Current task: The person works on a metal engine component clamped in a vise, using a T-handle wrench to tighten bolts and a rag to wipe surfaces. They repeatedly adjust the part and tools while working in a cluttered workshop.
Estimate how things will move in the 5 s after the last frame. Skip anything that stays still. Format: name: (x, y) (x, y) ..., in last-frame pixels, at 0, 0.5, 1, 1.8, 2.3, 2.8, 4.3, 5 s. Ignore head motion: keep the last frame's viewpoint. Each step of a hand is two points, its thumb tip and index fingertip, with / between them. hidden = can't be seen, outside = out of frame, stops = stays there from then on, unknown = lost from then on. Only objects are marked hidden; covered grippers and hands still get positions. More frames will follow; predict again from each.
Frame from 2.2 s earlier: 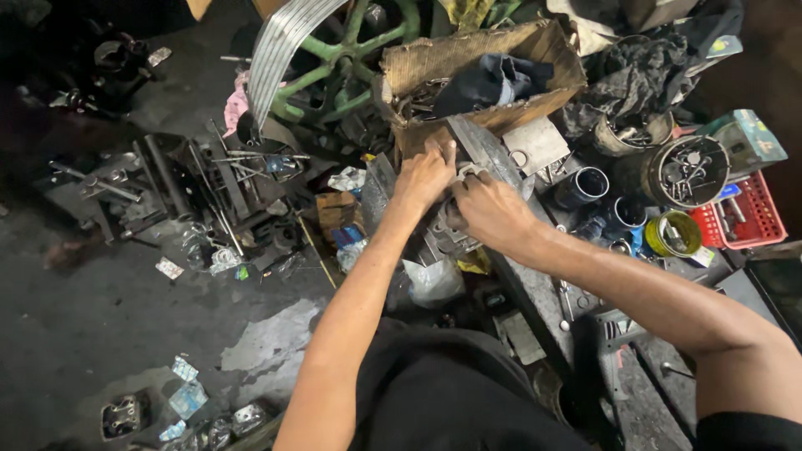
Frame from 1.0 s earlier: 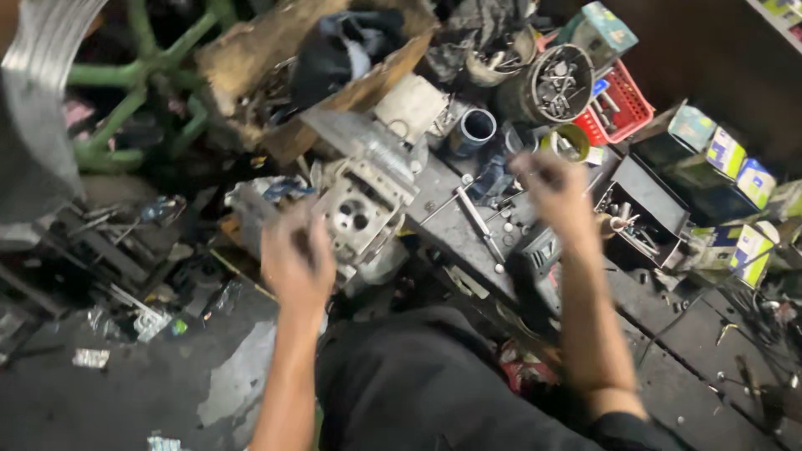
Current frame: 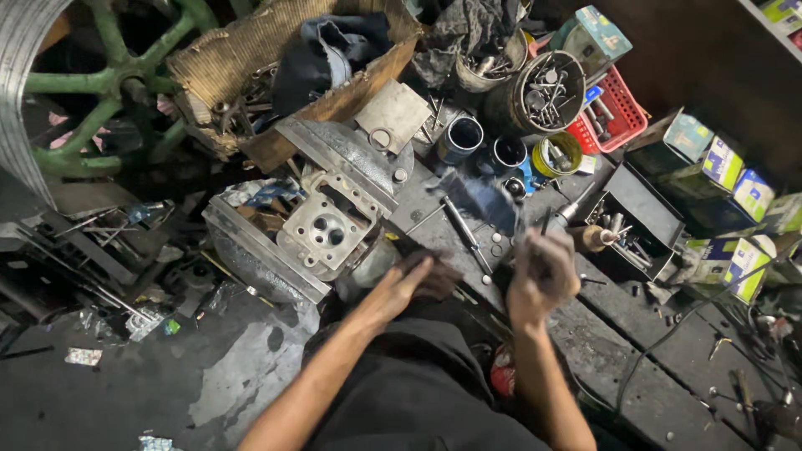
blue denim rag: (476, 200) (454, 237) (449, 266) (460, 267) (454, 257) (463, 235) (476, 182) (476, 182)
steel engine valve: hidden hidden hidden hidden hidden hidden (331, 209) (321, 225)
left hand: (429, 257)/(451, 257) (435, 270)/(446, 259) (455, 277)/(462, 256) (442, 281)/(453, 253) (446, 282)/(449, 261) (454, 219)/(457, 217) (320, 316)/(324, 321) (299, 157)/(291, 183)
right hand: (516, 238)/(526, 237) (526, 303)/(520, 294) (485, 287)/(473, 281) (546, 332)/(542, 343) (487, 299)/(473, 293) (504, 308)/(520, 308) (326, 218)/(338, 220) (327, 240)/(329, 229)

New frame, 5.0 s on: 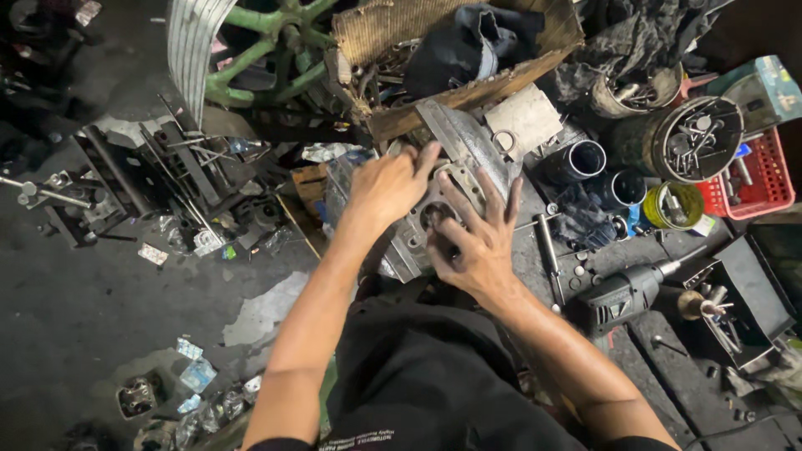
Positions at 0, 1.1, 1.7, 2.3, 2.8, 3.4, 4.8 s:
steel engine valve: (434, 218) hidden hidden hidden hidden hidden (452, 217)
left hand: (436, 146)/(409, 165) (437, 146)/(406, 172) (432, 145)/(398, 173) (398, 145)/(387, 162) (398, 144)/(388, 150) (419, 153)/(402, 173) (322, 234)/(315, 219)
right hand: (433, 234)/(440, 224) (432, 231)/(430, 213) (429, 233)/(431, 224) (425, 252)/(429, 233) (430, 246)/(433, 214) (426, 251)/(428, 233) (489, 201)/(507, 208)

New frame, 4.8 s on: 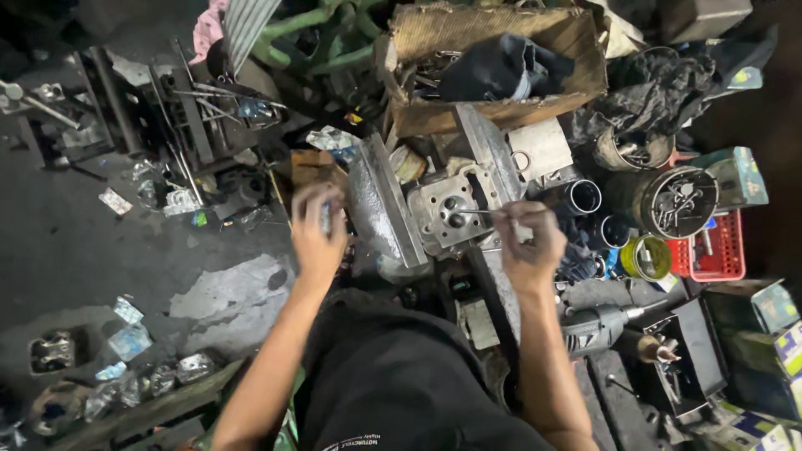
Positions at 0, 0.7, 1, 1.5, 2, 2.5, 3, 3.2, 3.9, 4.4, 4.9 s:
metal engine cylinder head: (454, 209) (454, 209) (454, 209) (454, 209) (458, 208) (445, 213) (439, 212) (484, 264) (623, 364) outside outside
steel engine valve: (474, 212) (467, 207) (464, 202) (462, 223) (462, 223) (462, 223) (462, 223) (507, 281) hidden hidden hidden
steel vise handle: hidden (346, 249) (351, 247) (347, 243) (349, 248) (298, 188) (336, 249) (329, 242) hidden hidden hidden
grey sliding vise jaw: (382, 207) (382, 207) (382, 207) (382, 207) (382, 207) (371, 209) (357, 204) (381, 196) stops
left hand: (335, 208)/(333, 191) (351, 253)/(338, 238) (370, 260)/(354, 239) (367, 238)/(367, 235) (371, 272)/(367, 263) (328, 187)/(319, 157) (323, 246)/(325, 254) (327, 251)/(332, 275) (599, 413)/(652, 319) outside outside
right hand: (504, 212)/(520, 220) (468, 224)/(475, 229) (454, 226)/(467, 219) (495, 269)/(505, 263) (462, 232)/(452, 219) (455, 236)/(448, 224) (449, 232)/(442, 216) (504, 261)/(493, 235) (641, 328)/(591, 267) outside outside

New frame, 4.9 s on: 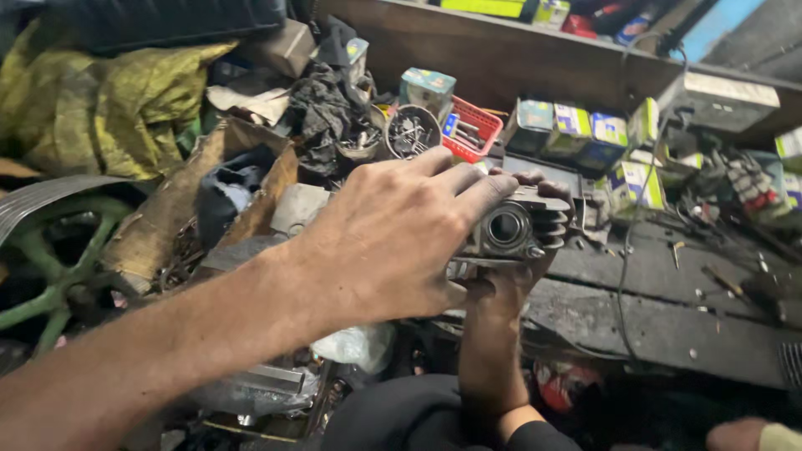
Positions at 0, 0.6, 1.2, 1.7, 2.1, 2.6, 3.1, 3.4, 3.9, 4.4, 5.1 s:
metal engine cylinder head: (501, 225) (514, 224) (517, 222) (516, 220) (516, 220) (517, 223) (516, 221) (524, 227) (524, 222) stops
left hand: (464, 297)/(497, 170) (468, 258)/(519, 165) (464, 259)/(528, 177) (465, 275)/(515, 170) (457, 252)/(512, 172) (462, 256)/(531, 176) (466, 265)/(519, 172) (471, 272)/(529, 175) (485, 269)/(519, 177) (491, 264)/(518, 172) (504, 281)/(526, 172)
right hand: (496, 261)/(541, 190) (493, 243)/(541, 194) (497, 271)/(560, 194) (502, 256)/(551, 198) (505, 252)/(556, 198) (503, 247)/(558, 194) (504, 257)/(547, 193) (519, 253)/(526, 198) (537, 252)/(526, 184) (525, 249)/(550, 195) (531, 244)/(528, 180)

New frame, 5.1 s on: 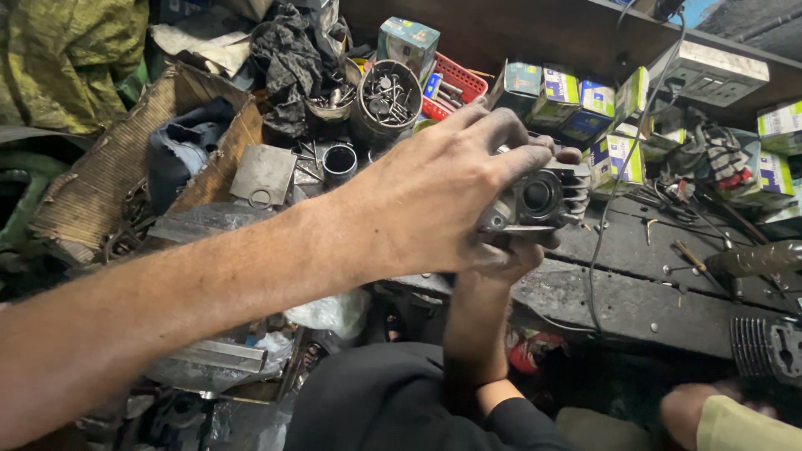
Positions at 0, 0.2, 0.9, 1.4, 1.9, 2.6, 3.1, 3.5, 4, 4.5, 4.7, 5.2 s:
metal engine cylinder head: (531, 192) (528, 187) (494, 251) (477, 258) (274, 342) (218, 376) (219, 332) (209, 332) (203, 331) (220, 336) stops
steel engine valve: hidden hidden hidden hidden (323, 293) (269, 352) (245, 332) (236, 332) (229, 331) (243, 337) (236, 340) (236, 340)
steel vise handle: hidden hidden hidden hidden hidden hidden hidden (240, 427) (178, 411) outside (199, 438) (194, 436)
grey sliding vise jaw: (211, 365) (211, 365) (211, 365) (211, 365) (211, 365) (211, 365) (211, 365) (254, 383) (229, 374) (115, 410) (157, 399) (152, 402)
left hand: (501, 261)/(536, 140) (497, 248)/(529, 130) (394, 327)/(507, 228) (416, 282)/(464, 268) (251, 434)/(156, 309) (179, 354)/(166, 339) (80, 436)/(76, 431) (249, 432)/(274, 424) (96, 414)/(144, 389) outside (326, 428)/(312, 435) (322, 412)/(323, 412)
right hand: (530, 219)/(531, 147) (535, 219)/(534, 150) (508, 278)/(559, 240) (481, 283)/(534, 253) (274, 380)/(275, 396) (268, 346)/(259, 331) (248, 338)/(248, 314) (239, 337)/(245, 313) (234, 337)/(237, 317) (254, 347)/(247, 315) (249, 350)/(246, 326) (269, 342)/(257, 323)

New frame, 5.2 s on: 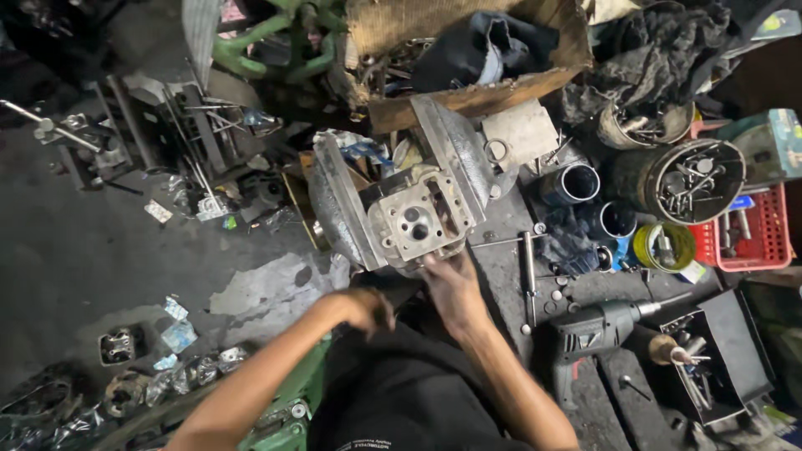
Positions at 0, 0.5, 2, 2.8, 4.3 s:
steel engine valve: (419, 232) (419, 232) (518, 149) (527, 148) (527, 148)
steel T-handle wrench: (529, 271) (529, 271) hidden (529, 276) (497, 307)
left hand: (387, 328)/(384, 325) (428, 167)/(394, 186) (417, 157)/(392, 182) (421, 175)/(419, 163) (497, 374)/(508, 340)
right hand: (432, 262)/(436, 235) (451, 272)/(457, 265) (506, 142)/(539, 118) (526, 290)/(549, 265) (548, 372)/(483, 301)

